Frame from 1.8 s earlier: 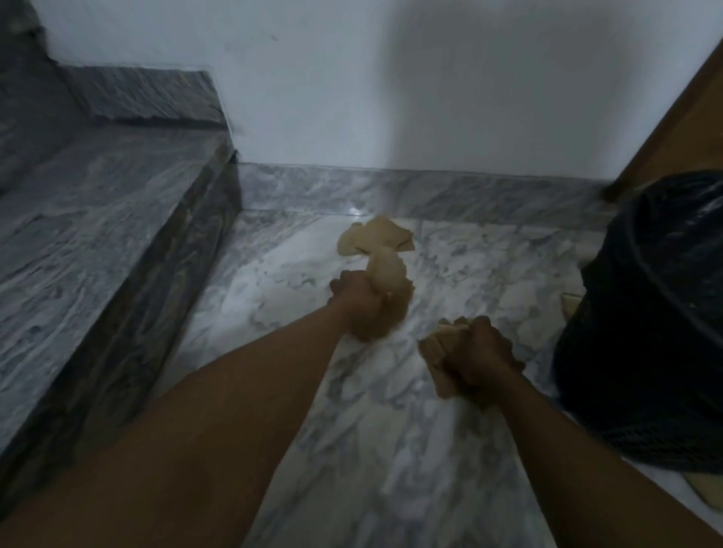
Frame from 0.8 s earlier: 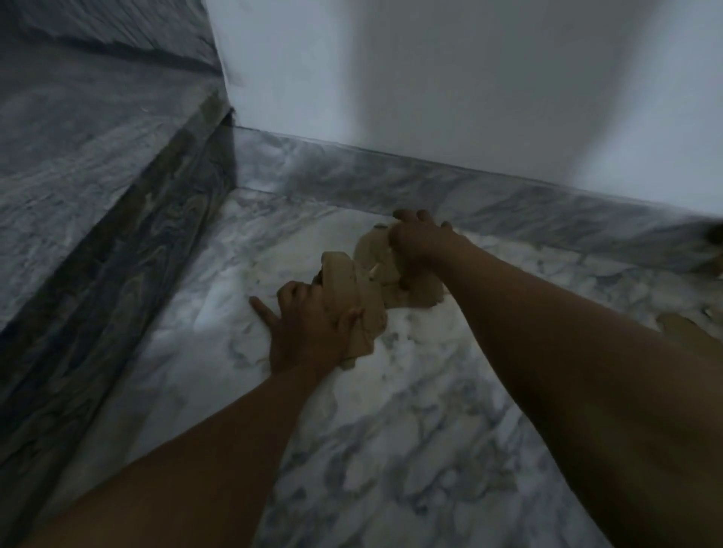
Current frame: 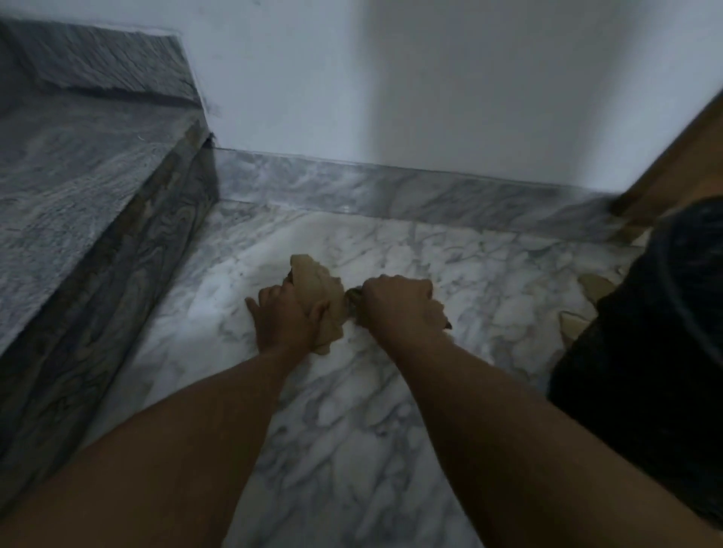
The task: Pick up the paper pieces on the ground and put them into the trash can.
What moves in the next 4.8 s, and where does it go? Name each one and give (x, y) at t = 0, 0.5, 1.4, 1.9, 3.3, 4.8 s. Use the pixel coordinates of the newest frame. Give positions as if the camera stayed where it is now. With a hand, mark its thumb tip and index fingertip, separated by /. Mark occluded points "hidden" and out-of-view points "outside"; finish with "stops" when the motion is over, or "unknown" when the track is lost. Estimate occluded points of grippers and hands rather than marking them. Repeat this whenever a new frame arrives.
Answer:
black mesh trash can with liner: (655, 362) (655, 362) outside outside outside outside
bunch of torn cardboard pieces: (317, 299) (361, 360) outside hidden hidden hidden
bunch of torn cardboard pieces: (378, 305) (426, 392) outside hidden hidden hidden
left hand: (327, 301)/(293, 293) (372, 384)/(353, 353) outside outside outside (590, 358)/(607, 326)
right hand: (379, 298)/(374, 300) (448, 423)/(454, 408) outside outside outside (674, 367)/(691, 382)

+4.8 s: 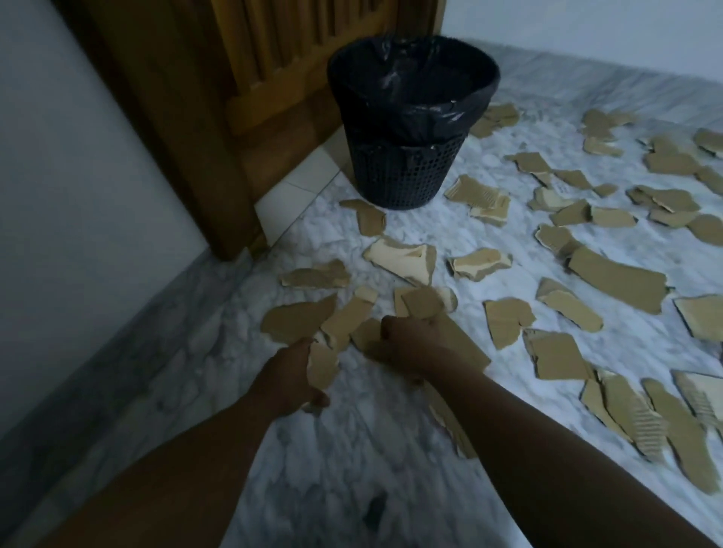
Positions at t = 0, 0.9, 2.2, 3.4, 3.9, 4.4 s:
bunch of torn cardboard pieces: (321, 367) (381, 368) (332, 353) (341, 327) (350, 324) (333, 284)
stack of torn cardboard pieces: (378, 341) (438, 443) (415, 353) (397, 342) (412, 356) (409, 339)
left hand: (334, 402)/(319, 348) (394, 379)/(384, 337) (348, 354)/(340, 324) (344, 330)/(339, 306) (352, 327)/(348, 307) (335, 293)/(338, 261)
right hand: (372, 347)/(387, 338) (420, 414)/(433, 404) (407, 358)/(419, 305) (403, 356)/(397, 322) (406, 360)/(407, 331) (404, 339)/(406, 308)

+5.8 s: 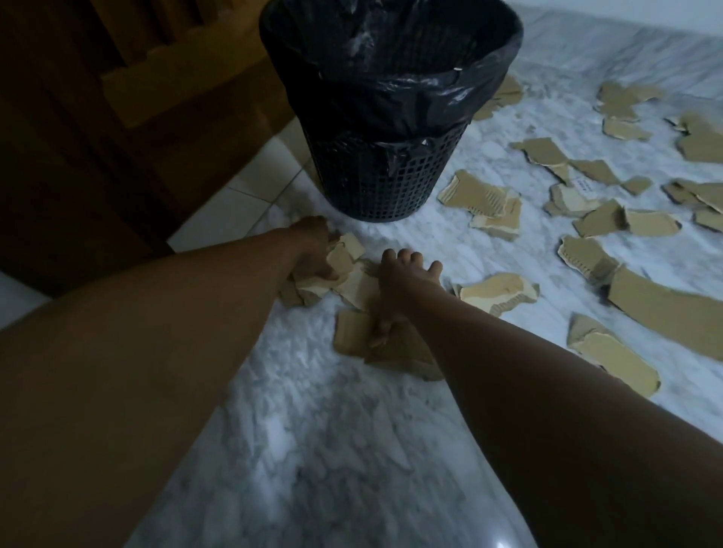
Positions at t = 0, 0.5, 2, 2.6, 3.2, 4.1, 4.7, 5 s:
bunch of torn cardboard pieces: (325, 269) (309, 341) outside outside outside outside (419, 506) (559, 519)
stack of torn cardboard pieces: (378, 325) (367, 400) (627, 525) outside (573, 512) (525, 474) (573, 505) outside
left hand: (337, 272)/(325, 224) (320, 343)/(288, 314) outside/(496, 479) outside/(518, 496) outside/(508, 515) outside/(442, 481) (433, 519)/(418, 430) (557, 527)/(561, 467)
right hand: (380, 325)/(393, 262) (379, 374)/(397, 326) (666, 505)/(702, 496) outside (593, 536)/(593, 497) (532, 486)/(549, 457) (578, 510)/(609, 486) outside/(670, 520)

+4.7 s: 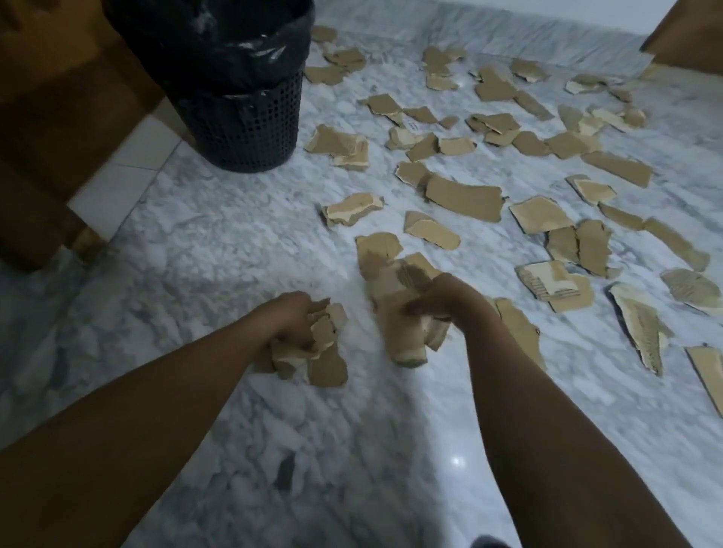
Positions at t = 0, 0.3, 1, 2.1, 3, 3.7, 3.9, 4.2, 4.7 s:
bunch of torn cardboard pieces: (314, 347) (394, 321) (413, 318) (382, 313) (382, 314) (383, 275) (382, 271) (365, 252) (364, 248)
stack of torn cardboard pieces: (403, 313) (450, 331) (540, 364) (509, 300) (467, 312) (449, 273) (432, 252) (431, 242) (424, 253)
left hand: (321, 346)/(308, 305) (394, 326)/(392, 292) (414, 322)/(424, 283) (392, 322)/(375, 269) (392, 323)/(370, 271) (396, 282)/(363, 222) (392, 269)/(362, 245) (373, 257)/(357, 218) (376, 254)/(362, 219)
right hand: (401, 310)/(425, 299) (438, 328)/(462, 310) (536, 363)/(550, 363) (500, 295)/(499, 296) (470, 314)/(471, 301) (447, 279)/(457, 270) (438, 264)/(445, 252) (417, 254)/(433, 230) (415, 262)/(437, 236)

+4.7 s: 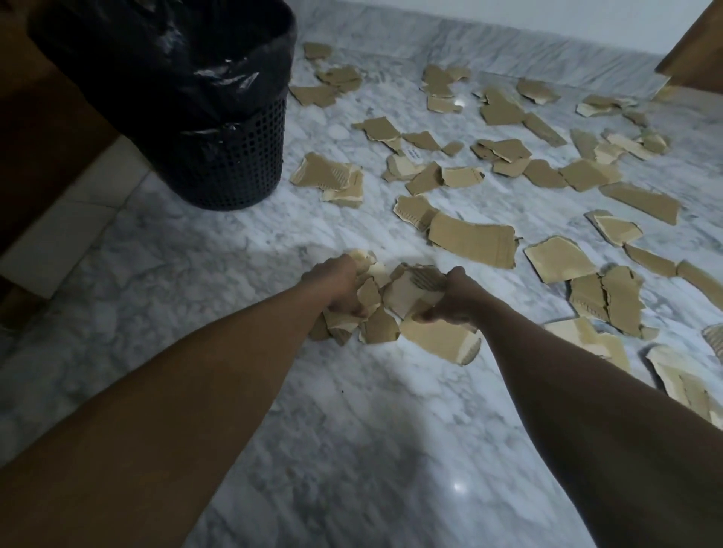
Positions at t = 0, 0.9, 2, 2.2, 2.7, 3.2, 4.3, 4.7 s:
black mesh trash can with liner: (190, 96) (190, 96) (268, 29) outside outside (669, 120) (623, 130) (623, 130)
bunch of torn cardboard pieces: (357, 303) outside (565, 114) stops
stack of torn cardboard pieces: (427, 311) outside (287, 37) (287, 37) (287, 37) (287, 37) hidden hidden
bunch of torn cardboard pieces: (590, 341) (590, 341) (590, 341) (590, 341) (590, 341) (590, 341) (595, 364) (613, 388)
stack of torn cardboard pieces: hidden hidden hidden hidden hidden hidden (684, 457) (686, 490)
left hand: (370, 314)/(354, 267) outside outside outside outside (637, 146)/(621, 136) (610, 372)/(559, 322) (620, 403)/(614, 340)
right hand: (417, 322)/(443, 288) outside (327, 51)/(324, 54) outside outside (701, 169)/(692, 161) outside (720, 478)/outside

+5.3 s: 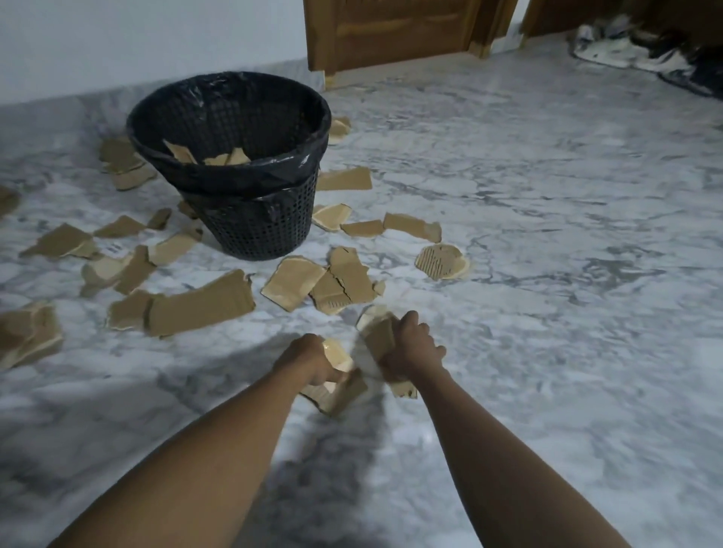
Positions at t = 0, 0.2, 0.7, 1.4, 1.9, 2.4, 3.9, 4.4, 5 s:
bunch of torn cardboard pieces: (336, 376) (324, 377) (332, 378) (346, 369) (343, 380) (355, 372) (351, 298) (355, 292) (374, 264)
stack of torn cardboard pieces: (386, 350) (380, 350) (387, 362) (420, 364) (377, 355) (434, 310) (435, 276) (415, 250) (420, 252)
left hand: (356, 378)/(322, 349) (342, 379)/(309, 346) (348, 378)/(320, 352) (358, 381)/(342, 345) (360, 396)/(343, 354) (356, 404)/(343, 351) (365, 314)/(345, 275) (371, 297)/(341, 261) (392, 275)/(373, 241)
right hand: (389, 352)/(404, 328) (380, 354)/(387, 349) (378, 367)/(397, 347) (411, 361)/(422, 357) (367, 341)/(379, 348) (420, 297)/(429, 301) (421, 284)/(432, 258) (411, 256)/(418, 227) (406, 263)/(422, 247)

